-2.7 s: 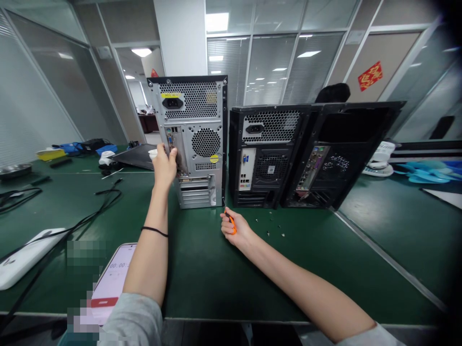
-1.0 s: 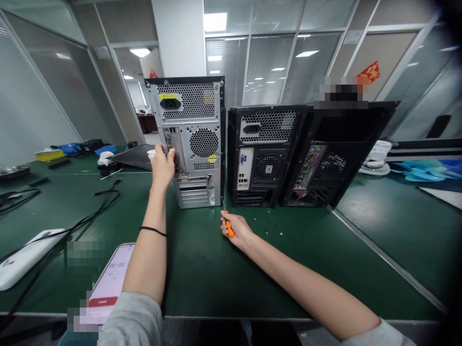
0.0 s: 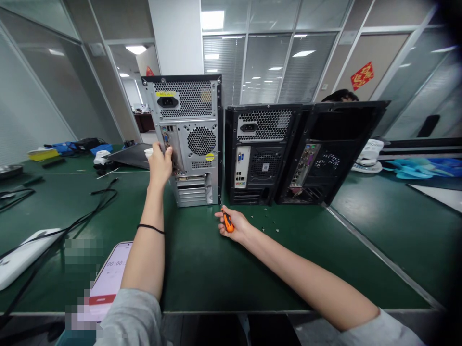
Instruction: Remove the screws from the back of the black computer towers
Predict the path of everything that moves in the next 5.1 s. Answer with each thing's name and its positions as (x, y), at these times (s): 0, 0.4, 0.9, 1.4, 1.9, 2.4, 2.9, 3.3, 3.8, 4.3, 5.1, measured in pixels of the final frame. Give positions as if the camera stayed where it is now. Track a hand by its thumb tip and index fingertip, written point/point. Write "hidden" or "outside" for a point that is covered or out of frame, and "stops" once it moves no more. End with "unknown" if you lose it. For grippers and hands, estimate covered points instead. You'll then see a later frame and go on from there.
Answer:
orange and black screwdriver: (227, 219) (224, 216) (227, 216) (227, 214) (226, 214) (225, 217) (221, 216) (223, 219) (229, 232) (249, 251) (264, 250)
left hand: (169, 148)/(166, 146) (169, 148)/(166, 145) (169, 148)/(166, 145) (169, 148)/(166, 146) (169, 148)/(165, 145) (169, 148)/(165, 146) (169, 149)/(165, 144) (206, 184)/(203, 157) (212, 202)/(218, 175) stops
right hand: (223, 207)/(218, 213) (219, 206)/(220, 212) (222, 207)/(220, 211) (223, 205)/(220, 207) (223, 205)/(220, 206) (223, 207)/(219, 208) (219, 205)/(215, 208) (218, 207)/(216, 209) (220, 223)/(219, 225) (250, 265)/(240, 248) (262, 259)/(253, 244)

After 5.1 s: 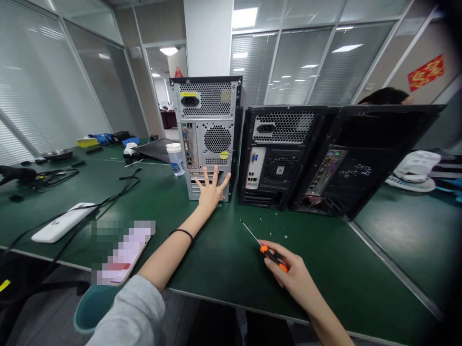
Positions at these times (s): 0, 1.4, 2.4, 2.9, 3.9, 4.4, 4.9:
orange and black screwdriver: (266, 251) (265, 251) (263, 252) (262, 253) (319, 189) (314, 190) (310, 193)
left hand: (224, 196)/(229, 174) (221, 191)/(227, 168) (219, 180)/(224, 159) (219, 175)/(223, 156) (248, 167)/(243, 158) (264, 216)/(266, 212) unknown
right hand: (263, 259)/(257, 244) (264, 258)/(255, 244) (264, 258)/(254, 244) (261, 259)/(252, 244) (305, 195)/(310, 189) (303, 194)/(306, 186) (302, 196)/(304, 191)

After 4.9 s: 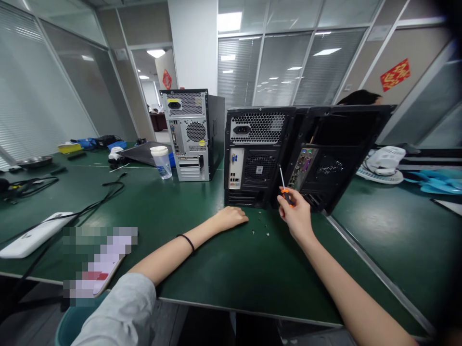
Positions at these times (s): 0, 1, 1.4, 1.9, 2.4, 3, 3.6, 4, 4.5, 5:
orange and black screwdriver: (285, 191) (275, 205) (275, 205) (271, 206) (269, 204) (272, 203) (284, 199) (274, 169) (246, 149) (244, 154)
small metal screw: hidden (237, 191) (237, 191) (236, 192) (235, 190) (237, 191) (247, 184) (242, 156) (231, 134) hidden
right hand: (278, 195)/(280, 189) (279, 210)/(276, 206) (278, 210)/(273, 205) (276, 211)/(269, 206) (276, 211)/(277, 205) (279, 210)/(282, 206) (291, 202)/(295, 201) (277, 176)/(283, 172) (247, 154)/(247, 155) (244, 158)/(242, 161)

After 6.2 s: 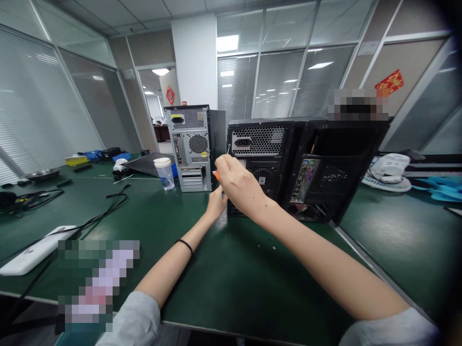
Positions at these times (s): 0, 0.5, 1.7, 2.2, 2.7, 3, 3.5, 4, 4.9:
orange and black screwdriver: (217, 173) (222, 172) (224, 169) (226, 160) hidden hidden hidden hidden hidden
right hand: (220, 169)/(215, 172) (222, 166)/(216, 169) (219, 164)/(222, 162) (228, 166)/(224, 166) (233, 160)/(237, 161) (235, 167)/(234, 165) (239, 167)/(234, 169) stops

